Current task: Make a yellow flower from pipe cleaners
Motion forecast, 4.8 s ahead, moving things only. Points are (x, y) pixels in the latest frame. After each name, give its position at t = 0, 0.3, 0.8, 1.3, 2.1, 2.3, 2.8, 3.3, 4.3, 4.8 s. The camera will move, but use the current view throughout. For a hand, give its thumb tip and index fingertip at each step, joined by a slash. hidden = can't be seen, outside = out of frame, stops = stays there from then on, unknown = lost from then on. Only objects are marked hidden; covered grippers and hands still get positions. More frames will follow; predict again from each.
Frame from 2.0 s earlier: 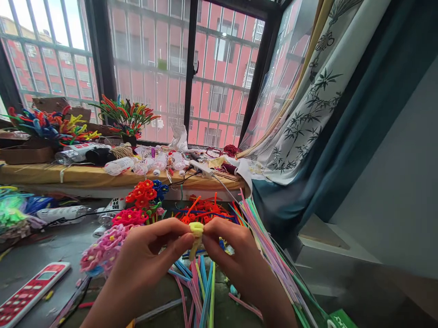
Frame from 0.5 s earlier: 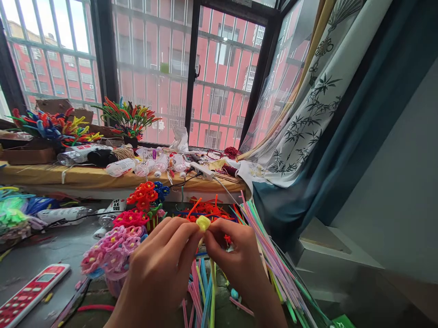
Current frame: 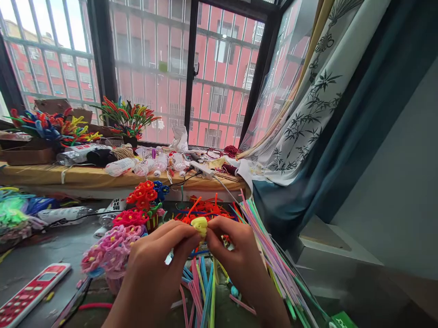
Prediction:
yellow pipe cleaner flower: (200, 225) (200, 227) (206, 226) (211, 241) (203, 230) (208, 236) (206, 239) (206, 224) (203, 228) (205, 230)
left hand: (196, 232)/(200, 241) (201, 232)/(202, 251) (204, 234)/(204, 253) (204, 243)/(207, 240) (203, 233)/(202, 223) (204, 245)/(206, 223) (205, 239)/(205, 228) (198, 241)/(203, 240) (190, 248)/(201, 246) (194, 245)/(199, 251)
right hand: (205, 233)/(202, 247) (207, 237)/(204, 250) (206, 233)/(210, 248) (207, 244)/(202, 261) (202, 234)/(201, 243) (200, 239)/(205, 253) (195, 245)/(204, 261) (203, 236)/(210, 251) (211, 237)/(213, 255) (211, 236)/(214, 252)

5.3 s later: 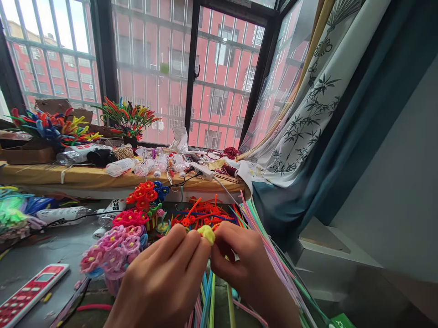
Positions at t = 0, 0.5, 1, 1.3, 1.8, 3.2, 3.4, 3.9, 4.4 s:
yellow pipe cleaner flower: (207, 234) (206, 248) (204, 256) (203, 256) (214, 238) (200, 278) (200, 278) (208, 265) (199, 240)
left hand: (195, 253)/(204, 261) (198, 236)/(201, 256) (208, 241)/(196, 272) (204, 241)/(197, 269) (201, 256)/(206, 253) (206, 274)/(188, 266) (205, 273)/(190, 265) (214, 291)/(209, 242) (194, 247)/(196, 232)
right hand: (216, 246)/(224, 260) (215, 260)/(222, 269) (212, 267)/(220, 279) (205, 266)/(214, 279) (207, 240)/(210, 251) (193, 299)/(208, 293) (194, 295)/(208, 293) (202, 264)/(203, 275) (209, 273)/(202, 225)

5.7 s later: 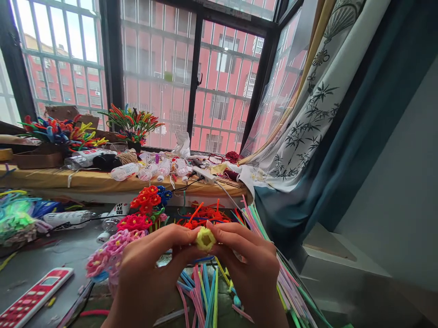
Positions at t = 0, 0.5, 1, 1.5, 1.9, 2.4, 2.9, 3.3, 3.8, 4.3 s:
yellow pipe cleaner flower: (206, 240) (209, 246) (207, 248) (201, 223) (205, 227) (200, 228) (202, 232) (205, 237) (207, 230) (210, 226)
left hand: (204, 242)/(198, 244) (202, 247)/(207, 260) (199, 250)/(205, 264) (201, 229)/(201, 225) (194, 236)/(202, 230) (197, 238)/(200, 241) (192, 239)/(199, 246) (198, 243)/(202, 253) (197, 238)/(202, 248) (192, 243)/(200, 236)
right hand: (209, 245)/(202, 238) (216, 244)/(203, 248) (216, 249)/(200, 249) (199, 235)/(191, 229) (203, 238)/(196, 255) (201, 234)/(196, 245) (202, 236)/(206, 248) (209, 242)/(209, 252) (211, 238)/(212, 250) (211, 237)/(214, 253)

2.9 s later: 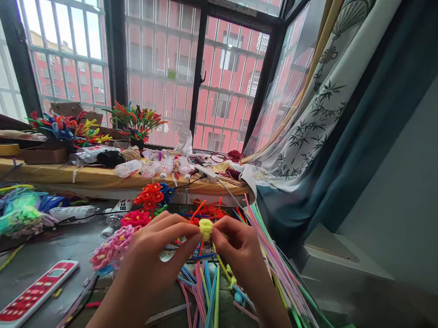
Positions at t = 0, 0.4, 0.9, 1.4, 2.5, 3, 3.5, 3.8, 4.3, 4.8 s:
yellow pipe cleaner flower: (206, 229) (208, 233) (211, 226) (214, 223) (211, 234) (213, 225) (217, 232) (215, 238) stops
left hand: (197, 235)/(203, 242) (202, 240)/(206, 249) (201, 234)/(206, 244) (196, 239)/(204, 232) (202, 241)/(207, 254) (201, 237)/(207, 238) (203, 229)/(205, 234) (212, 242)/(211, 255) (212, 243)/(211, 254) (206, 238)/(209, 249)
right hand: (206, 232)/(210, 244) (213, 238)/(213, 248) (215, 235)/(215, 247) (215, 234)/(218, 249) (214, 238)/(215, 250) (217, 233)/(219, 249) (226, 234)/(229, 249) (223, 240)/(227, 254) (218, 243)/(223, 258) (222, 243)/(229, 254)

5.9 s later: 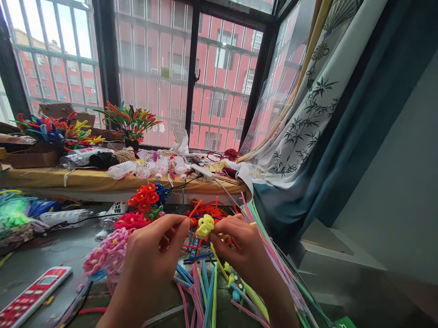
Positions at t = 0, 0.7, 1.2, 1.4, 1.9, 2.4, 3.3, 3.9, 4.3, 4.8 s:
yellow pipe cleaner flower: (205, 227) (201, 223) (203, 245) (206, 245) (209, 244) (204, 230) (204, 235) (200, 230) (203, 240) (206, 239)
left hand: (189, 223)/(191, 230) (195, 231)/(196, 234) (202, 246)/(194, 269) (206, 246)/(199, 267) (203, 245)/(198, 265) (193, 236)/(196, 256) (187, 229)/(187, 240) (195, 237)/(197, 246) (199, 238)/(199, 258) (199, 241)/(197, 261)
right hand: (210, 234)/(210, 244) (201, 229)/(194, 239) (205, 251)/(218, 263) (208, 252)/(219, 263) (214, 252)/(223, 263) (213, 237)/(219, 257) (213, 239)/(217, 255) (203, 233)/(202, 246) (206, 241)/(210, 253) (213, 244)/(216, 252)

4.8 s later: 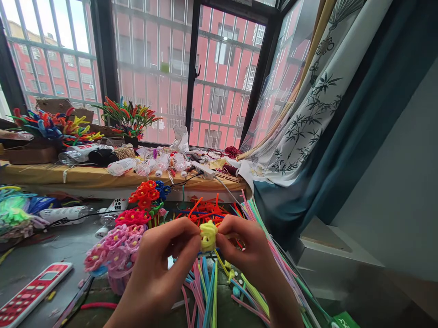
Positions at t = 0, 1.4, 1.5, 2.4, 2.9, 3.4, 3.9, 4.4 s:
yellow pipe cleaner flower: (208, 236) (210, 251) (210, 258) (211, 268) (209, 256) (211, 250) (213, 241) (209, 235)
left hand: (201, 237)/(199, 257) (199, 255)/(205, 255) (200, 255)/(204, 260) (201, 265)/(203, 272) (197, 258)/(194, 281) (195, 249)/(191, 278) (200, 246)/(203, 268) (204, 246)/(203, 274)
right hand: (214, 240)/(218, 248) (218, 256)/(227, 270) (217, 263)/(225, 277) (214, 271)/(227, 286) (218, 254)/(224, 275) (221, 250)/(225, 271) (226, 244)/(229, 267) (222, 245)/(223, 265)

